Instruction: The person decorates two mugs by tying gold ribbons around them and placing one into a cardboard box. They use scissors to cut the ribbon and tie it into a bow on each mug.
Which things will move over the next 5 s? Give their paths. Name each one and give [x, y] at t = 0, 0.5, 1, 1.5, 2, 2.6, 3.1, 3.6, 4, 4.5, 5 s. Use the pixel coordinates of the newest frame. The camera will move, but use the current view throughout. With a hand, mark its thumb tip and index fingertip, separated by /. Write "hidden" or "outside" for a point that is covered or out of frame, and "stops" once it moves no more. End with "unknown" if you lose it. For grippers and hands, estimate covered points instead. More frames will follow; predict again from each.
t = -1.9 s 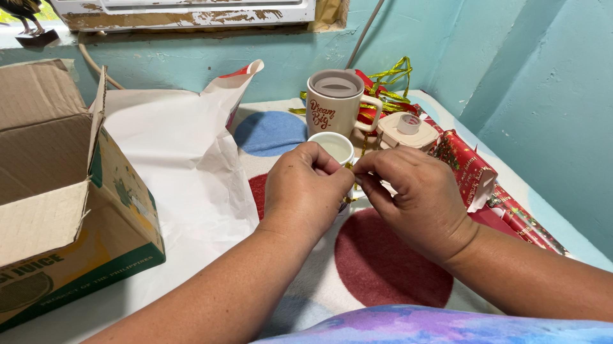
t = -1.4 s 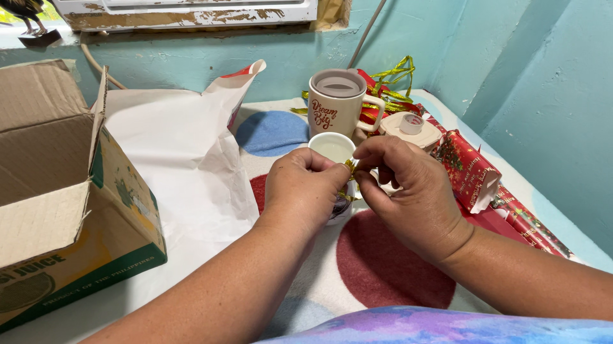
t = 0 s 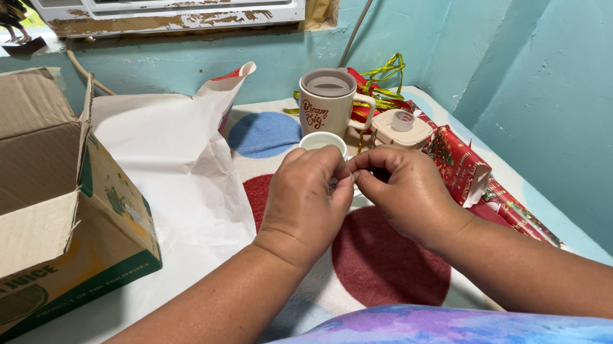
gold ribbon bow: [350, 171] [350, 166] [352, 175] [350, 173] [353, 171] [344, 170] [340, 172] stops
left hand: [347, 180]/[339, 178] [344, 176]/[335, 181] [349, 177]/[338, 179] [344, 177]/[335, 179] [349, 175]/[338, 177] [335, 174]/[326, 175] [300, 176]/[294, 182] [297, 177]/[291, 184] [290, 162]/[282, 166] [332, 193]/[322, 194] [314, 165]/[315, 102]
right hand: [356, 175]/[348, 172] [353, 172]/[350, 155] [355, 170]/[358, 158] [354, 191]/[357, 189] [356, 185]/[358, 185] [368, 170]/[368, 173] [378, 168]/[377, 169] [379, 168]/[378, 169] [383, 179]/[360, 138] [371, 182]/[374, 171] [377, 222]/[377, 208]

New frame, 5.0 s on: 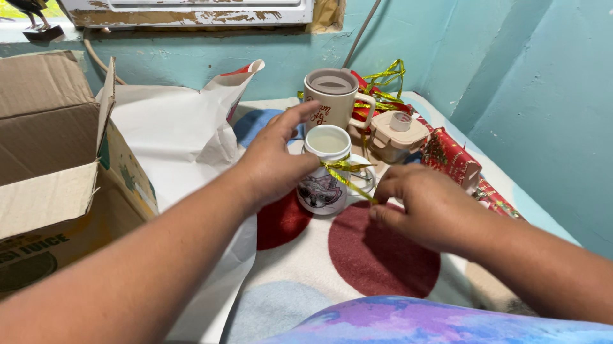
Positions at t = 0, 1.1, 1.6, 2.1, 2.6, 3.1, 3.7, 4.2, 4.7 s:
gold ribbon bow: [335, 167] [340, 162] [329, 162] [330, 163] [327, 169] stops
white-handled scissors: hidden [394, 186] [387, 196] [418, 186] [423, 210] [460, 226] [401, 222] [378, 216] [378, 216]
left hand: [315, 160]/[318, 101] [285, 162]/[284, 174] [353, 172]/[365, 185] [308, 184]/[324, 194] [314, 188]/[326, 198] [314, 188]/[326, 200] [306, 192]/[317, 204] stops
right hand: [374, 217]/[375, 204] [405, 162]/[400, 155] [394, 211]/[397, 191] [418, 203]/[411, 195] [427, 215]/[429, 244] [501, 273]/[492, 251] [433, 262]/[418, 243] [408, 251]/[400, 240] [414, 251]/[401, 243]

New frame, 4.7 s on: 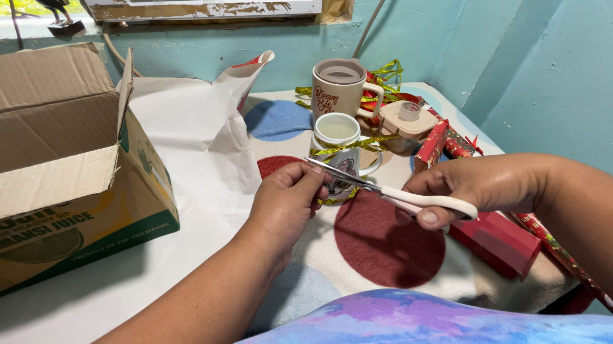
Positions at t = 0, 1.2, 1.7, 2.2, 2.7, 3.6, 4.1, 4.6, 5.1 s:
white raccoon mug: [336, 156] [336, 156] [336, 156] [336, 156] [336, 156] [355, 156] [357, 150] [354, 156] [341, 138]
gold ribbon bow: [337, 150] [337, 146] [334, 147] [335, 149] [332, 151] [361, 104] [358, 90] [366, 107] [342, 81]
white-handled scissors: [388, 191] [415, 164] [395, 205] [402, 204] stops
left hand: [320, 171]/[332, 184] [337, 185]/[336, 187] [317, 147]/[322, 157] [309, 139]/[313, 152] [304, 136]/[306, 150] [311, 99]/[328, 99] [356, 125]/[339, 52] [369, 136]/[365, 80] [351, 153]/[350, 149]
right hand: [422, 224]/[410, 220] [398, 185]/[410, 179] [400, 210]/[399, 208] [369, 157]/[370, 158] [357, 166]/[363, 165] [394, 133]/[386, 149] [391, 122]/[380, 138] [382, 126]/[369, 138] [383, 110]/[371, 126]

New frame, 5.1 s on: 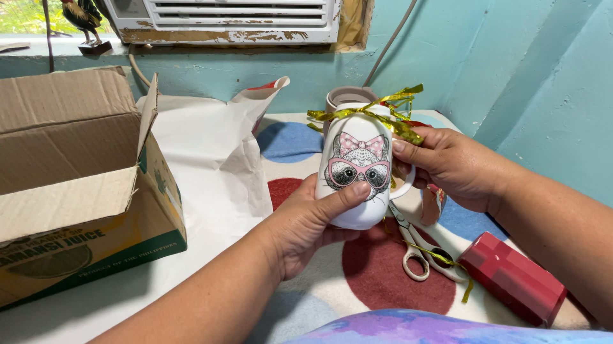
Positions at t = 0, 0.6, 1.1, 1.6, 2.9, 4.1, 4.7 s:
white raccoon mug: [356, 168] [334, 145] [337, 143] [335, 140] [143, 76] [349, 94] [301, 109]
gold ribbon bow: [359, 113] [341, 91] [343, 86] [339, 88] [159, 21] [354, 58] [313, 86]
open cardboard juice box: [86, 185] [86, 185] [86, 185] [86, 185] [8, 203] [251, 190] [254, 187]
left hand: [365, 184]/[364, 178] [352, 165]/[328, 153] [357, 162]/[346, 153] [354, 157]/[333, 154] [150, 222]/[152, 190] [337, 210]/[343, 192] [232, 149]/[226, 140]
right hand: [398, 142]/[385, 156] [387, 114]/[379, 129] [404, 82]/[383, 107] [381, 104]/[379, 125] [219, 21]/[234, 70] [423, 58]/[428, 98] [363, 78]/[377, 111]

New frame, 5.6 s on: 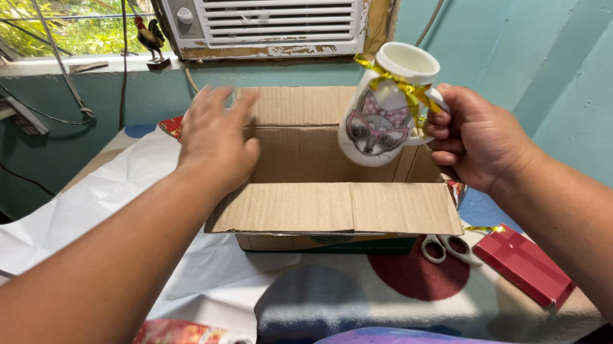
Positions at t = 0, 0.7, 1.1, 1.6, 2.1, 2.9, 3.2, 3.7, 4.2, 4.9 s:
white raccoon mug: [385, 107] [382, 125] [381, 125] [373, 129] [375, 124] [373, 127] [365, 131] [369, 153] [373, 175] [350, 191]
gold ribbon bow: [404, 86] [395, 95] [397, 92] [405, 100] [395, 90] [384, 97] [368, 109] [383, 122] [383, 178] [384, 198]
left hand: [253, 146]/[252, 96] [331, 113]/[313, 83] [376, 44]/[389, 58] [402, 93]/[362, 44] [356, 40]/[347, 41] [332, 112]/[315, 75] [365, 96]/[365, 62] [374, 116]/[367, 104] [371, 172]/[369, 168] [367, 147]/[362, 143]
right hand: [444, 89]/[448, 113] [434, 96]/[443, 118] [432, 92]/[446, 116] [424, 93]/[433, 116] [424, 93]/[437, 117] [420, 93]/[437, 118] [413, 94]/[419, 116] [406, 115]/[403, 127] [405, 116]/[400, 105] [404, 140]/[416, 112]

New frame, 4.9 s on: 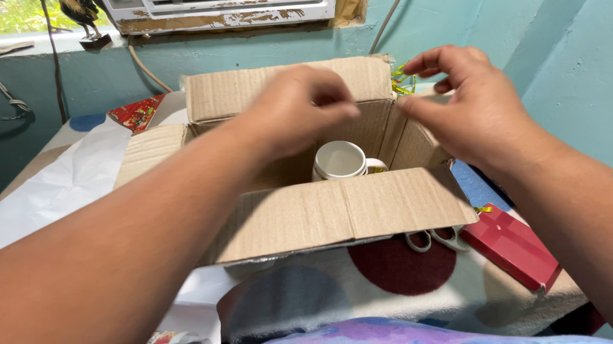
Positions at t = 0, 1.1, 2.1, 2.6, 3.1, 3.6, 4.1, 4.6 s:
white raccoon mug: [340, 164] [340, 164] [285, 137] [286, 131] stops
gold ribbon bow: [377, 169] [377, 169] [325, 137] [316, 140] [316, 140] hidden hidden hidden
open cardboard juice box: [302, 174] [323, 194] [242, 133] [253, 148] [242, 153] [242, 153] [260, 141] [299, 126]
beige Dream Big mug: hidden hidden hidden [387, 79] [387, 79] [387, 79] [406, 96] [447, 181]
left hand: [357, 114]/[350, 110] [209, 149]/[195, 108] [111, 97]/[122, 81] [148, 114]/[111, 77] [278, 111]/[232, 60] [443, 111]/[414, 52] [390, 134]/[379, 114] [461, 145]/[452, 127]
right hand: [397, 104]/[408, 70] [435, 155]/[425, 120] [353, 89]/[346, 64] [345, 93]/[340, 90] [394, 66]/[374, 84] [431, 81]/[432, 71] [432, 79]/[440, 96] [487, 143]/[499, 162]

